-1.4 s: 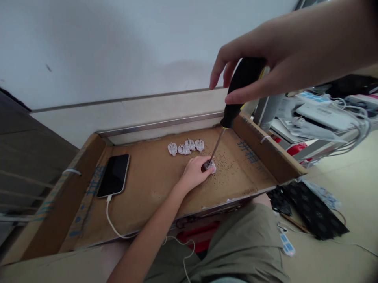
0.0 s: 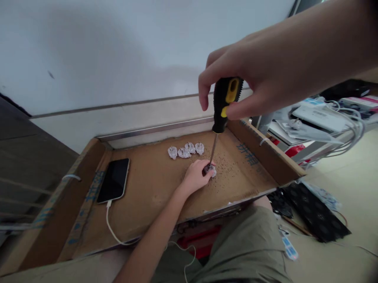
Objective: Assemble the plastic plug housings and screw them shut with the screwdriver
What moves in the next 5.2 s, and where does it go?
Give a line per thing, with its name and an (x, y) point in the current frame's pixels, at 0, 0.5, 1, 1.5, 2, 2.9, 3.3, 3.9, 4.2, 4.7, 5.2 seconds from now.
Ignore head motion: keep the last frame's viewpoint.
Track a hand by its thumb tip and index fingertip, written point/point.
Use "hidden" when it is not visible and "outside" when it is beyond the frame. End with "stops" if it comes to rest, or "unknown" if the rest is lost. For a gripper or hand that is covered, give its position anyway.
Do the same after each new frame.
black and yellow screwdriver: (219, 125) (220, 123) (222, 128) (221, 127) (225, 133) (218, 119) (219, 126) (219, 121) (216, 118) (211, 120) (213, 118)
right hand: (218, 118)/(207, 98) (211, 101)/(201, 97) (209, 118)/(209, 97) (213, 117)/(198, 97) (211, 112)/(213, 100) (207, 98)/(198, 89) (214, 116)/(200, 90) (215, 104)/(205, 94) (208, 106)/(211, 92) (198, 103)/(198, 88) (206, 103)/(194, 96)

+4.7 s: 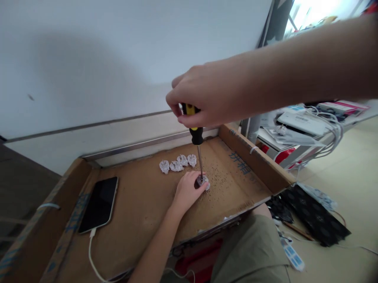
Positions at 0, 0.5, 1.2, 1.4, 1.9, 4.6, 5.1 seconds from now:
black and yellow screwdriver: (197, 138) (198, 136) (206, 137) (208, 137) (209, 138) (224, 180) (224, 180)
right hand: (181, 123)/(183, 108) (189, 123)/(178, 116) unknown

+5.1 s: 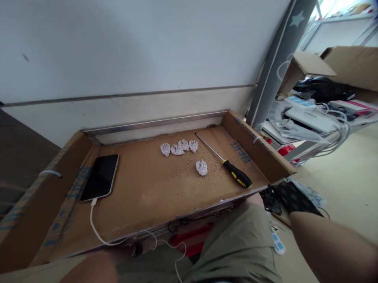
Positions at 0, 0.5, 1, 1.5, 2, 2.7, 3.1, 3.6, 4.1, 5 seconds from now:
black and yellow screwdriver: (227, 164) (227, 164) (227, 164) (227, 164) (227, 164) (227, 164) (227, 164) (227, 164) (227, 164) (220, 150)
clear plastic plug cover: (201, 166) (201, 166) (201, 164) (203, 159) (208, 151) (206, 151) (208, 151) (210, 149) (207, 151) (206, 159)

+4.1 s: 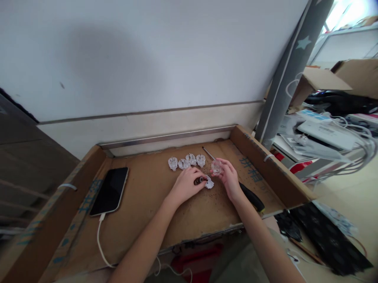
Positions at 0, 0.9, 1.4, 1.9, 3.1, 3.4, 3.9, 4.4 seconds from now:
black and yellow screwdriver: (241, 186) (230, 175) (259, 166) (277, 162) (296, 155) (264, 132) hidden hidden
clear plastic plug cover: (216, 167) (215, 177) hidden hidden hidden hidden hidden hidden
left hand: (206, 182)/(207, 181) (207, 184)/(208, 179) (219, 182)/(219, 180) (217, 185)/(218, 183) (219, 186)/(220, 183) (220, 187)/(220, 184) (218, 187)/(218, 185) (216, 187)/(217, 184)
right hand: (220, 161)/(215, 160) (226, 180)/(226, 170) (269, 175)/(287, 153) (284, 162)/(341, 122) (293, 128)/(298, 141) (250, 110)/(255, 130) (245, 107)/(239, 116) (232, 126)/(235, 119)

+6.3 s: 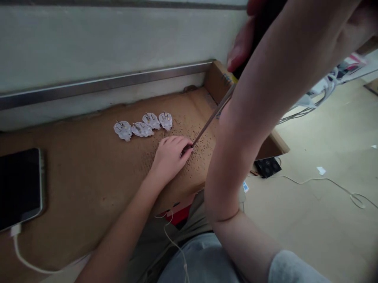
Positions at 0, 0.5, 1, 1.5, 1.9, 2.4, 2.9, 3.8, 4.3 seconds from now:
black and yellow screwdriver: hidden hidden (340, 137) hidden hidden (333, 130) (319, 113) (324, 125) hidden
white plastic plug base: (185, 149) (185, 150) (184, 149) (185, 152) (185, 153) (183, 152) (181, 155) (177, 150) (168, 155)
left hand: (190, 148)/(191, 147) (193, 151)/(191, 150) (193, 153)/(190, 147) (190, 154)/(191, 153) (194, 154)/(191, 153) (193, 155)/(189, 154) (188, 156)/(187, 153) (183, 147)/(181, 146) (152, 153)/(153, 151)

